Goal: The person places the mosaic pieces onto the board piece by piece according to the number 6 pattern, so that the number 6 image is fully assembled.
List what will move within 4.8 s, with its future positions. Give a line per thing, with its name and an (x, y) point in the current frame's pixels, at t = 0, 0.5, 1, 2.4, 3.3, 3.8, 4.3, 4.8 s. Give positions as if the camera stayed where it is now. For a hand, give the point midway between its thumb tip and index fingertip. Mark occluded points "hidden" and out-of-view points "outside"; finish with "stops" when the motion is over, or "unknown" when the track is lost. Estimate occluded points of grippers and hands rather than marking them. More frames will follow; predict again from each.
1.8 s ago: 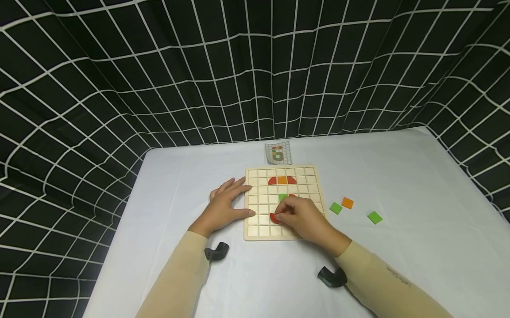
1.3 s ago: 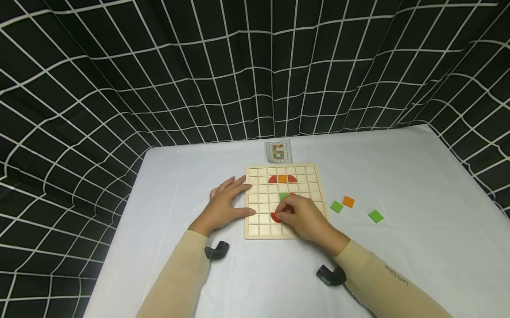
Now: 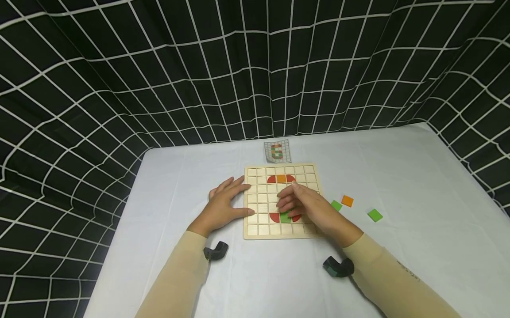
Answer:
green square tile: (336, 206) (336, 206) (336, 206) (336, 206) (332, 202) (333, 200) (333, 197) (335, 192)
right hand: (290, 191) (304, 180) (319, 170) (338, 177) (336, 202) (336, 201) (336, 199) (336, 195)

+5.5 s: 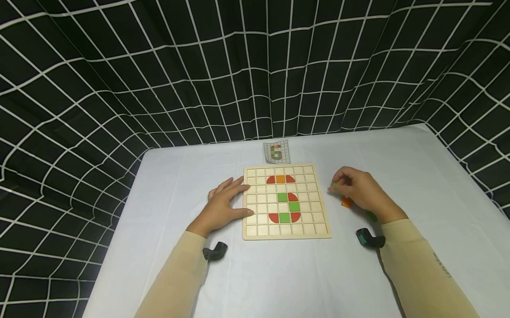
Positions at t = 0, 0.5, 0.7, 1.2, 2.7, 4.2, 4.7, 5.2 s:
green square tile: (332, 189) (332, 186) (332, 186) (325, 184) (291, 202) (270, 188) stops
right hand: (337, 187) (339, 184) (338, 184) (331, 181) (296, 200) (274, 185) stops

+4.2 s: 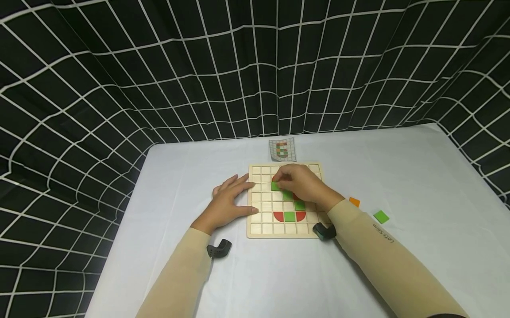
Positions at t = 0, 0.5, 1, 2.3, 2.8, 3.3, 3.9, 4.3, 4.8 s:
right hand: (280, 183) (282, 184) (280, 183) (295, 163) (315, 163) (334, 169) (353, 177) (368, 185) (362, 197)

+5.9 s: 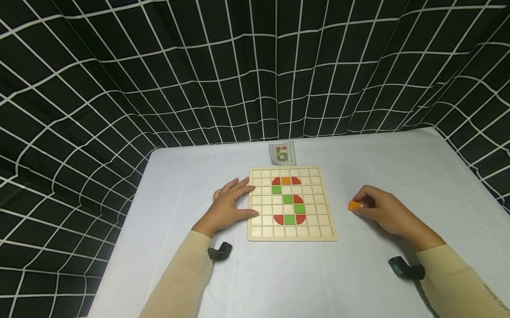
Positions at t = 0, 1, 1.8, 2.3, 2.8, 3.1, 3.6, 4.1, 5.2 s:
orange square tile: (354, 206) (349, 206) (340, 203) (332, 200) (323, 195) (315, 195) (304, 194) (295, 192) (278, 190)
right hand: (359, 207) (355, 203) (346, 201) (336, 198) (327, 193) (319, 193) (309, 193) (298, 191) (281, 188)

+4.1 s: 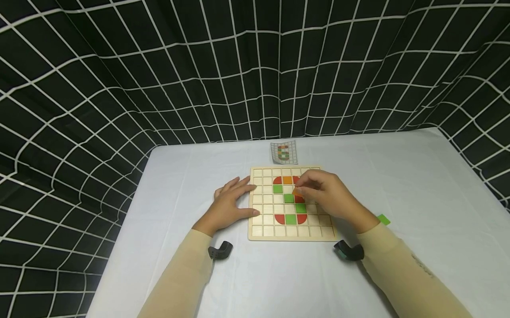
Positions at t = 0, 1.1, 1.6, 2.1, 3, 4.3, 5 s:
orange square tile: (296, 192) (280, 190) (278, 194) (279, 198) stops
right hand: (300, 190) (283, 188) (282, 190) (282, 194) (282, 194) (281, 189) (286, 177)

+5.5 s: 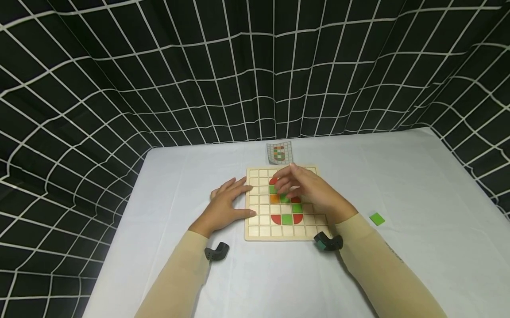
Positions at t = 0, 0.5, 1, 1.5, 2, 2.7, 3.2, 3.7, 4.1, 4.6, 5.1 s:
right hand: (287, 172) (297, 163) (307, 163) (326, 167) (346, 171) (369, 186) (379, 201) (381, 214) (382, 218) (385, 215) (386, 208)

